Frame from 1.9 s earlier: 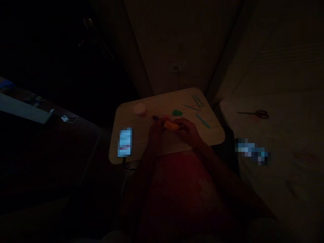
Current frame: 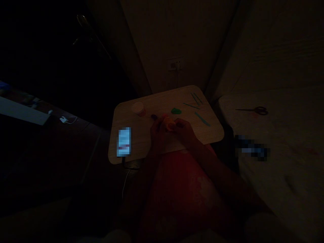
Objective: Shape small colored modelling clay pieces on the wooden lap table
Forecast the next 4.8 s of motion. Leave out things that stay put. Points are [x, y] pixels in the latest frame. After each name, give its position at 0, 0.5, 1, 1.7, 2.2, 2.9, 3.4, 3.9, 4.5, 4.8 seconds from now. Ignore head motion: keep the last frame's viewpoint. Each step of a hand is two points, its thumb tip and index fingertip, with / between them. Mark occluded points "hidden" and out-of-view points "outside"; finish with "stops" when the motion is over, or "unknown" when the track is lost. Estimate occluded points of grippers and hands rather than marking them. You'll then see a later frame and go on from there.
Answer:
orange modelling clay: [170, 125] [139, 103] [137, 105] [133, 104] [132, 103] [169, 119] [174, 127] stops
left hand: [165, 121]/[167, 122] [140, 104]/[138, 106] [138, 103]/[137, 103] [135, 102]/[132, 101] [134, 103]/[133, 102] [172, 122]/[168, 118] [177, 128]/[176, 128] [176, 129]/[175, 128] [177, 128]/[177, 128] [176, 129]/[175, 125]
right hand: [168, 124]/[173, 128] [173, 123]/[173, 122] [173, 125]/[174, 127] [173, 127]/[173, 129] [172, 128]/[172, 130] [172, 123]/[170, 119] [176, 126]/[173, 125] [177, 129]/[172, 128] [177, 128]/[173, 128] [177, 126]/[174, 123]

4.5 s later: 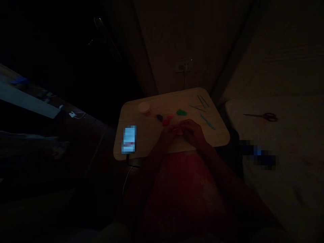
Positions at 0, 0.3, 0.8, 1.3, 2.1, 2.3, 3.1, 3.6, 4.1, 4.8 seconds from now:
left hand: [182, 129]/[181, 129] [181, 130]/[180, 126] [179, 131]/[182, 129] [180, 129]/[175, 126] [175, 126]/[174, 124] [176, 125]/[178, 130] [179, 128]/[181, 131] [181, 131]/[182, 128] [180, 128]/[179, 130] [179, 128]/[181, 127]
right hand: [182, 129]/[178, 129] [181, 127]/[179, 124] [178, 130]/[175, 127] [177, 131]/[177, 127] [179, 130]/[179, 127] [181, 130]/[179, 127] [179, 129]/[178, 127] [179, 126]/[180, 132] [180, 126]/[181, 122] [185, 125]/[186, 122]

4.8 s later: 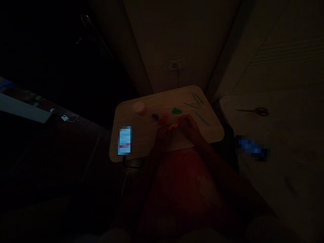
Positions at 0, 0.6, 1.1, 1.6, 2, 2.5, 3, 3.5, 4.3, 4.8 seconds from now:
left hand: [175, 126]/[177, 125] [174, 127]/[175, 122] [176, 131]/[179, 123] [179, 134]/[181, 121] [172, 129]/[180, 123] [173, 128]/[180, 124] [170, 125]/[173, 128] [170, 126]/[176, 122] [171, 127]/[174, 128] [174, 130]/[180, 126]
right hand: [180, 123]/[181, 120] [177, 122]/[176, 122] [175, 127]/[171, 133] [175, 126]/[175, 133] [175, 127]/[175, 135] [173, 128]/[173, 135] [171, 128]/[174, 136] [174, 123]/[172, 129] [174, 125]/[175, 138] [170, 129]/[174, 135]

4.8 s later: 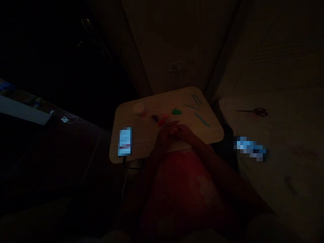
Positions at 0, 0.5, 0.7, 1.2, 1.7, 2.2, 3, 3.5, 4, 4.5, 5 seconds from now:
left hand: [174, 131]/[180, 127] [173, 131]/[175, 125] [173, 129]/[174, 130] [174, 129]/[172, 133] [171, 128]/[174, 130] [175, 130]/[172, 133] [167, 127]/[171, 129] [178, 135]/[175, 130] [173, 130]/[170, 134] [171, 132]/[170, 131] [174, 136]/[172, 130]
right hand: [170, 130]/[174, 136] [176, 124]/[176, 132] [175, 125]/[177, 134] [176, 122]/[175, 135] [173, 127]/[171, 132] [173, 129]/[172, 134] [171, 130]/[172, 137] [172, 129]/[174, 135] [171, 132]/[174, 139] [170, 129]/[173, 138] [170, 126]/[172, 136]

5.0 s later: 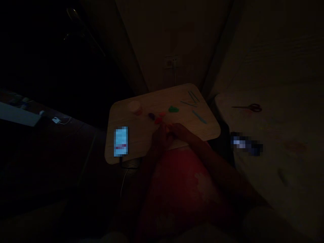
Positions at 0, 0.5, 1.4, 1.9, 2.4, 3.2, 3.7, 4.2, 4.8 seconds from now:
left hand: [172, 134]/[169, 128] [170, 128]/[170, 130] [172, 130]/[168, 131] [170, 130]/[173, 120] [174, 132]/[175, 125] [167, 126]/[167, 123] [171, 128]/[167, 132] [169, 127]/[168, 131] [168, 126]/[167, 130]

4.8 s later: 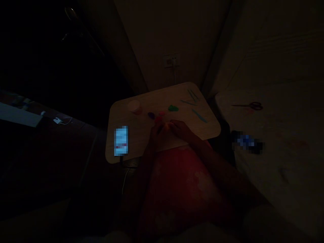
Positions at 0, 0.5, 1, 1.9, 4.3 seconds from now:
left hand: [167, 126]/[166, 129] [172, 129]/[170, 130] [174, 132]/[172, 131] [171, 131]/[168, 130] [169, 127]/[169, 133]
right hand: [167, 123]/[171, 130] [168, 126]/[169, 133] [168, 125]/[172, 132] [168, 129]/[168, 134] [166, 131]/[170, 135]

